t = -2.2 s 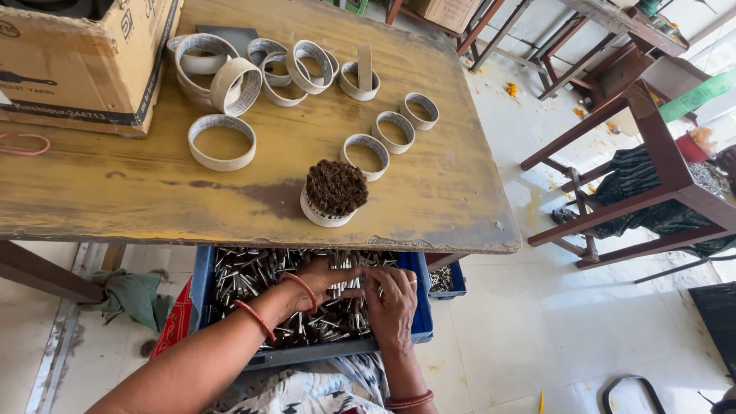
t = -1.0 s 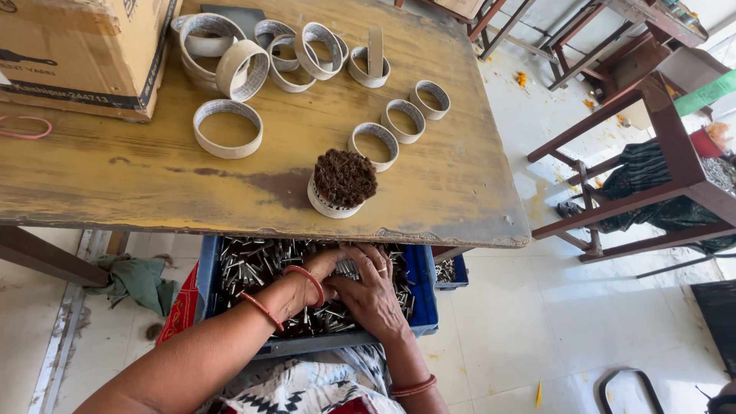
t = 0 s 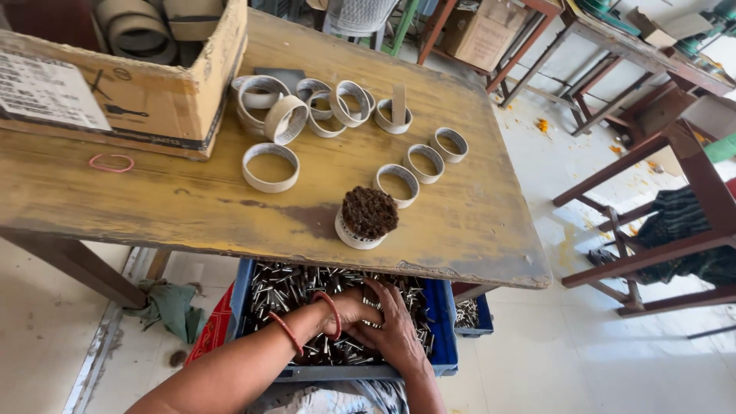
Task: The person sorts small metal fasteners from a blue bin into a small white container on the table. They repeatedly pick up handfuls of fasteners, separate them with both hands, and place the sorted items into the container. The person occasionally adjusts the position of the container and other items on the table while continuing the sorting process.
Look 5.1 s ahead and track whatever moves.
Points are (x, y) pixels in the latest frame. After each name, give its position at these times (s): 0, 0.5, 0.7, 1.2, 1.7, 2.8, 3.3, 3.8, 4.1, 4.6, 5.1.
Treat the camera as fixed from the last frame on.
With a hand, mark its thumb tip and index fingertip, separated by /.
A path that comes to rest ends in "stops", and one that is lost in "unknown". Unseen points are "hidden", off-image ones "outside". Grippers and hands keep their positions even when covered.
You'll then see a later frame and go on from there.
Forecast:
bunch of metal ferrules with brown bristles: (370, 306) (384, 304) (364, 294) (363, 297) (373, 295) (446, 224) (423, 220) stops
left hand: (382, 322)/(389, 312) (386, 322)/(394, 285) (376, 285)/(382, 283) (377, 316)/(381, 313) (374, 317)/(374, 283) (454, 248)/(432, 206) (366, 249)/(350, 157) (367, 249)/(351, 159) (369, 249)/(349, 161) (352, 322)/(368, 302) (375, 342)/(376, 280)
right hand: (356, 328)/(368, 278) (397, 293)/(394, 291) (382, 300)/(386, 293) (357, 323)/(362, 276) (372, 307)/(378, 290) (391, 300)/(389, 296) (372, 269)/(372, 263) (369, 233)/(367, 219) (367, 219)/(372, 190) (408, 307)/(406, 324) (375, 352)/(394, 372)

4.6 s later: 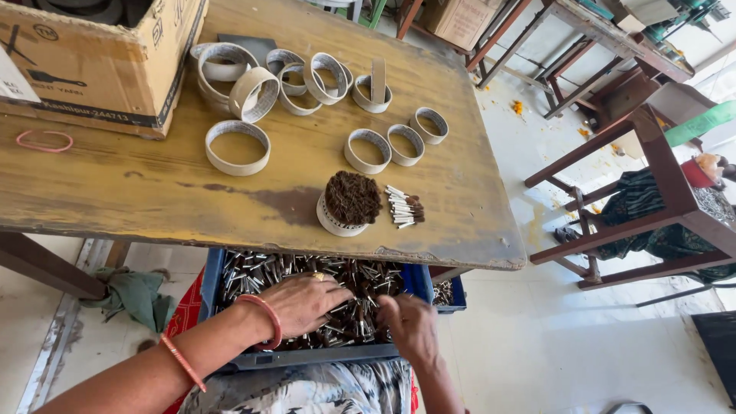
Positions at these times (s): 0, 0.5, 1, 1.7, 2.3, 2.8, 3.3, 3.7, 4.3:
handful of metal ferrules with brown bristles: hidden hidden (353, 284) (348, 279) (360, 301) (358, 291) (346, 288) (346, 289) (336, 298)
left hand: (330, 315)/(347, 293) (355, 332)/(355, 269) (339, 311)/(338, 283) (350, 296)/(349, 279) (362, 322)/(356, 297) (362, 308)/(360, 287) (359, 279)/(361, 283) (354, 311)/(365, 287) (352, 270)/(351, 267)
right hand: (389, 298)/(387, 315) (355, 344)/(375, 363) (361, 342)/(375, 356) (376, 294)/(370, 274) (377, 300)/(374, 290) (362, 294)/(369, 275) (341, 311)/(350, 284) (335, 310)/(350, 268) (361, 304)/(348, 288)

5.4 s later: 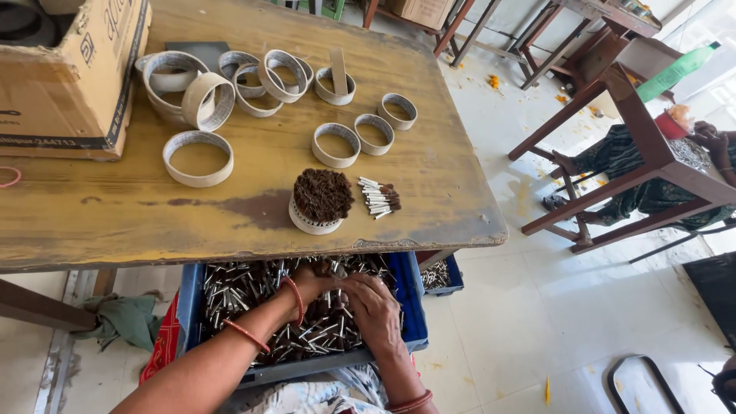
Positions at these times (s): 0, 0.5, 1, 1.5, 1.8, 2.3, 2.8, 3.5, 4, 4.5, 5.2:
handful of metal ferrules with brown bristles: (330, 276) (333, 282) (325, 297) (326, 283) (329, 287) (325, 293) (326, 283) (335, 281) (331, 291) (329, 295) (335, 285)
left hand: (341, 289)/(340, 279) (342, 303)/(350, 281) (342, 274)/(347, 276) (336, 299)/(344, 284) (338, 289)/(341, 280) (340, 301)/(344, 295) (334, 293)/(337, 283) (346, 299)/(349, 285) (341, 273)/(344, 275) (340, 269)/(350, 276) (349, 299)/(352, 281)
right hand: (348, 293)/(343, 281) (344, 292)/(343, 276) (334, 302)/(337, 280) (335, 302)/(337, 279) (354, 293)/(347, 282) (319, 313)/(324, 270) (339, 294)/(334, 284) (345, 289)/(346, 275) (345, 305)/(332, 287) (335, 303)/(339, 286) (350, 291)/(350, 278)

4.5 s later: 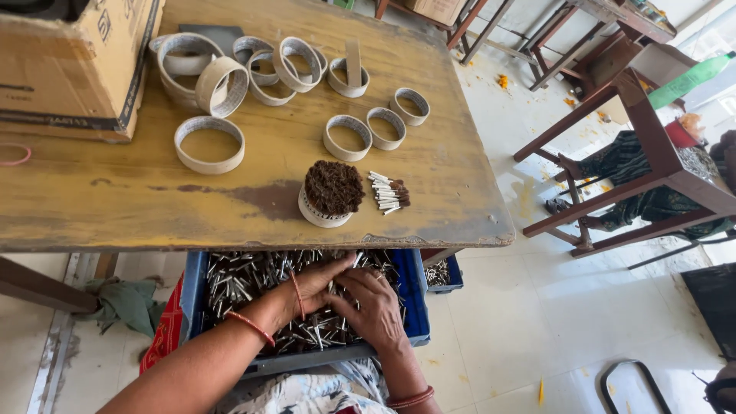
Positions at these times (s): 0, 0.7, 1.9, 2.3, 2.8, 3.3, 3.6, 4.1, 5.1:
handful of metal ferrules with brown bristles: (333, 285) (339, 275) (340, 275) (341, 279) (338, 278) (343, 277) (341, 284) (340, 280) (344, 275)
left hand: (346, 259)/(355, 266) (353, 290)/(357, 271) (347, 283)/(352, 269) (355, 274)/(357, 269) (352, 265)/(358, 262) (357, 292)/(360, 277) (354, 281)/(357, 267) (356, 297)/(363, 280) (359, 282)/(366, 271)
right hand: (341, 295)/(345, 277) (356, 283)/(357, 269) (349, 290)/(344, 274) (364, 283)/(361, 273) (388, 273)/(386, 264) (354, 279)/(355, 266) (361, 280)/(366, 272) (332, 305)/(339, 257) (362, 276)/(367, 263)

